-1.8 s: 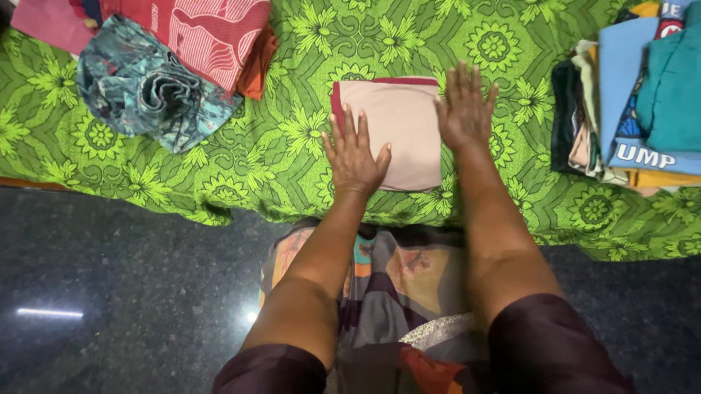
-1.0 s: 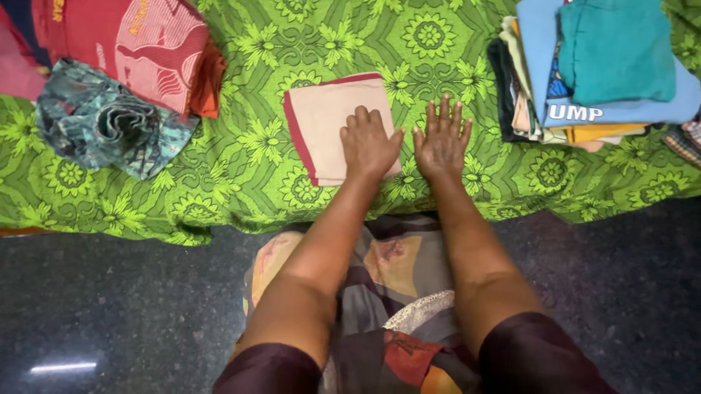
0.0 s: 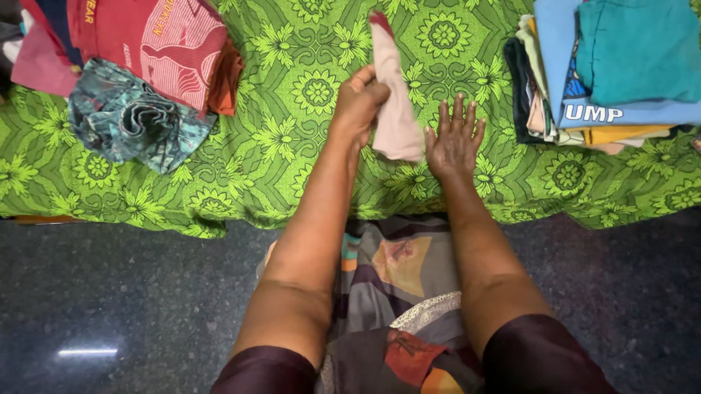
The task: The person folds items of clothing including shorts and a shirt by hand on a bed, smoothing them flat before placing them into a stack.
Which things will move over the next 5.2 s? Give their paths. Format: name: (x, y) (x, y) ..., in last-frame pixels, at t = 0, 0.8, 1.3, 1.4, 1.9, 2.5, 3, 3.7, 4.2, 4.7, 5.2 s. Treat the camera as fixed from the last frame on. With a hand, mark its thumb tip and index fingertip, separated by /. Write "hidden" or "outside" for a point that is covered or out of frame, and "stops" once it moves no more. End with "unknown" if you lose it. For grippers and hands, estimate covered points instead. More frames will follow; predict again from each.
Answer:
beige shorts with red trim: (394, 98) (356, 120) (356, 120) (356, 120) (356, 120) (356, 120) (356, 120) (357, 141) (353, 140) (405, 150) (681, 36)
left hand: (388, 92)/(390, 69) (347, 148)/(316, 116) (348, 152)/(319, 117) (350, 155)/(316, 116) (351, 153)/(312, 113) (358, 167)/(314, 113) (360, 165)/(314, 113) (319, 172)/(279, 149) (321, 171)/(279, 147) stops
right hand: (423, 129)/(444, 99) (425, 122)/(442, 98) (306, 128)/(302, 99) (318, 113)/(315, 84) (368, 84)/(380, 57) (338, 128)/(348, 95) (406, 131)/(420, 106) (390, 124)/(413, 120) (384, 117)/(386, 115) (430, 104)/(428, 86) outside

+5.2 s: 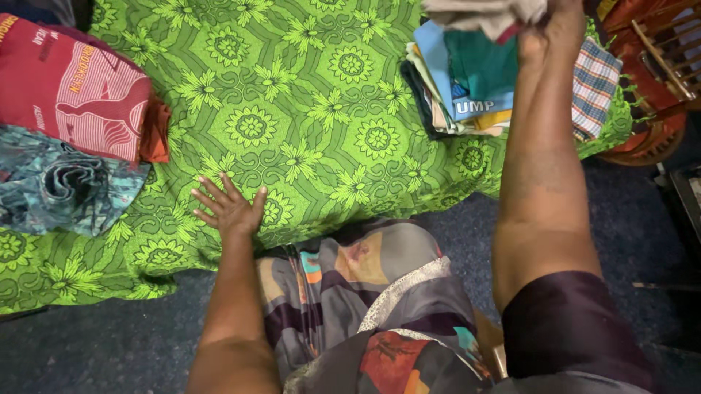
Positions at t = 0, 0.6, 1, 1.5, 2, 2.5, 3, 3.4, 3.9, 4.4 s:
beige shorts with red trim: (485, 13) (483, 36) (463, 44) stops
teal patterned shorts: (64, 182) (64, 182) (64, 182) (64, 182) (56, 194) (123, 162) (324, 57) (296, 101) (294, 100) (303, 114)
left hand: (264, 186)/(220, 171) (267, 190)/(220, 176) (262, 188)/(214, 176) (134, 181)/(118, 192) (39, 231)/(54, 228) (111, 165)/(119, 154) (240, 66)/(261, 59) (250, 162)/(237, 159) (287, 165)/(282, 161) (301, 188)/(280, 162)
right hand: (534, 21)/(537, 11) (521, 70)/(546, 60) (345, 148)/(363, 128) stops

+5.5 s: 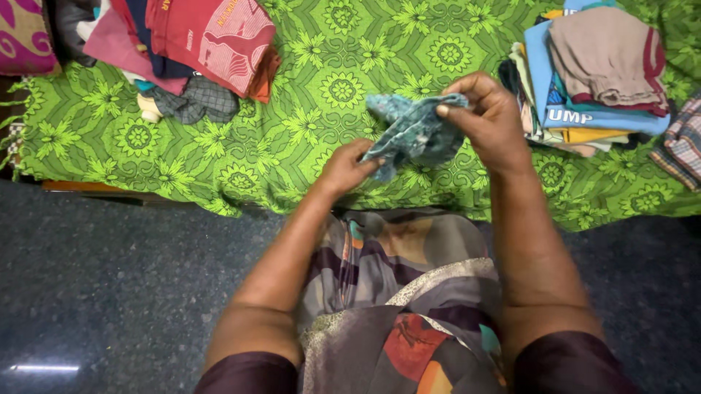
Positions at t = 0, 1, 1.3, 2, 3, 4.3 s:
teal patterned shorts: (416, 131) (417, 60) (428, 31) (389, 101) stops
left hand: (384, 164)/(381, 150) (340, 37)/(350, 12) (341, 32)/(352, 18) (341, 163)/(348, 157) (385, 118)/(365, 89) (385, 117)/(367, 88)

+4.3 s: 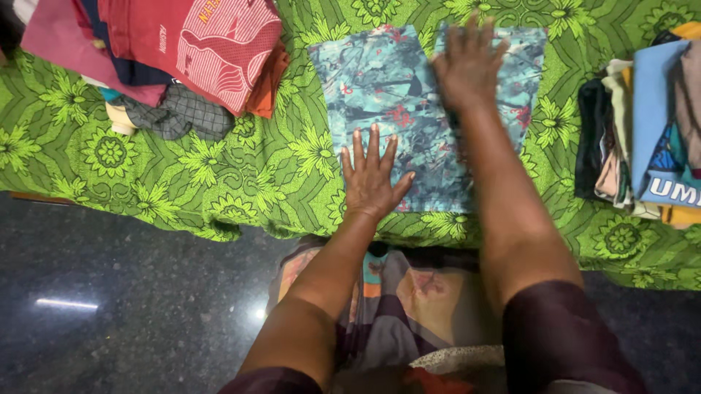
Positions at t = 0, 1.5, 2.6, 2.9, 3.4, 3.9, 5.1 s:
left hand: (412, 177)/(394, 137) (373, 109)/(364, 74) (373, 77)/(365, 44) (384, 164)/(379, 127) (379, 213)/(359, 176) (361, 238)/(355, 219) (358, 219)/(362, 212)
right hand: (432, 55)/(451, 24) (421, 152)/(442, 120) (420, 150)/(440, 119) (422, 148)/(441, 115) (416, 173)/(439, 146) (465, 230)/(496, 212) (485, 230)/(490, 231)

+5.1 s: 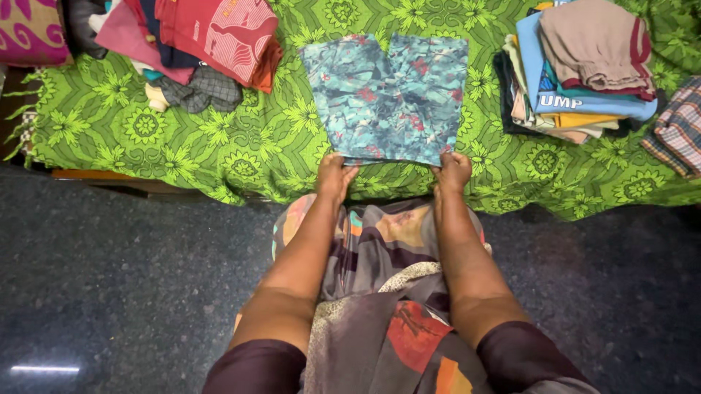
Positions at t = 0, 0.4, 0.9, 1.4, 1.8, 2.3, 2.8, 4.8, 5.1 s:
teal patterned shorts: (387, 100) (387, 102) (388, 108) (388, 119) (389, 119) (391, 126) (382, 175) (405, 105) (392, 106)
left hand: (341, 156)/(344, 152) (338, 140)/(339, 145) (361, 136)/(342, 108) (389, 148)/(392, 128) (402, 162)/(405, 128) (383, 158)/(405, 116) (392, 140)/(441, 116) (410, 41)/(431, 47) (346, 40)/(363, 38)
right hand: (443, 149)/(447, 150) (437, 152)/(444, 151) (425, 140)/(432, 134) (402, 146)/(409, 130) (403, 147)/(416, 119) (402, 161)/(425, 110) (391, 188)/(392, 153) (387, 158)/(420, 138) (420, 155)/(429, 152)

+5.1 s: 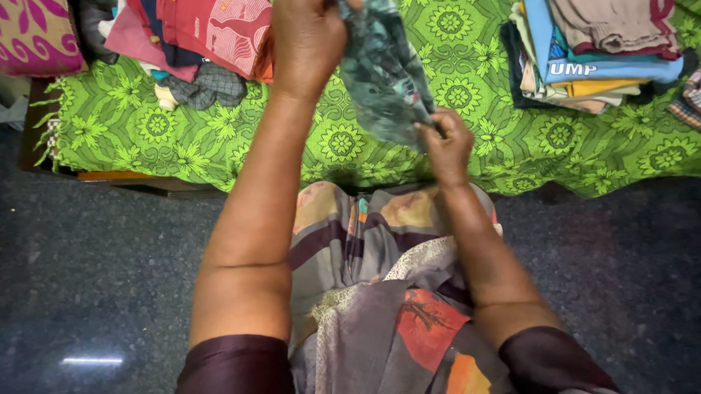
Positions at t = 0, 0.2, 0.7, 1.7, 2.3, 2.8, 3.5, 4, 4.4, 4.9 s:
teal patterned shorts: (386, 74) (371, 78) (404, 4) (377, 40) stops
left hand: (325, 4)/outside (293, 29)/(305, 5) (298, 23)/(315, 12) (358, 80)/(337, 47) (364, 82)/(335, 52) (364, 83)/(335, 55) (364, 86)/(334, 58) (364, 87)/(335, 60) (365, 88)/(335, 59) (369, 96)/(335, 60)
right hand: (418, 125)/(427, 121) (450, 112)/(450, 106) (486, 12)/(482, 7) (322, 65)/(325, 44) (417, 21)/(427, 3) (448, 50)/(447, 48) (447, 45)/(450, 47) (438, 63)/(452, 39) (455, 90)/(458, 60) (406, 48)/(412, 23)

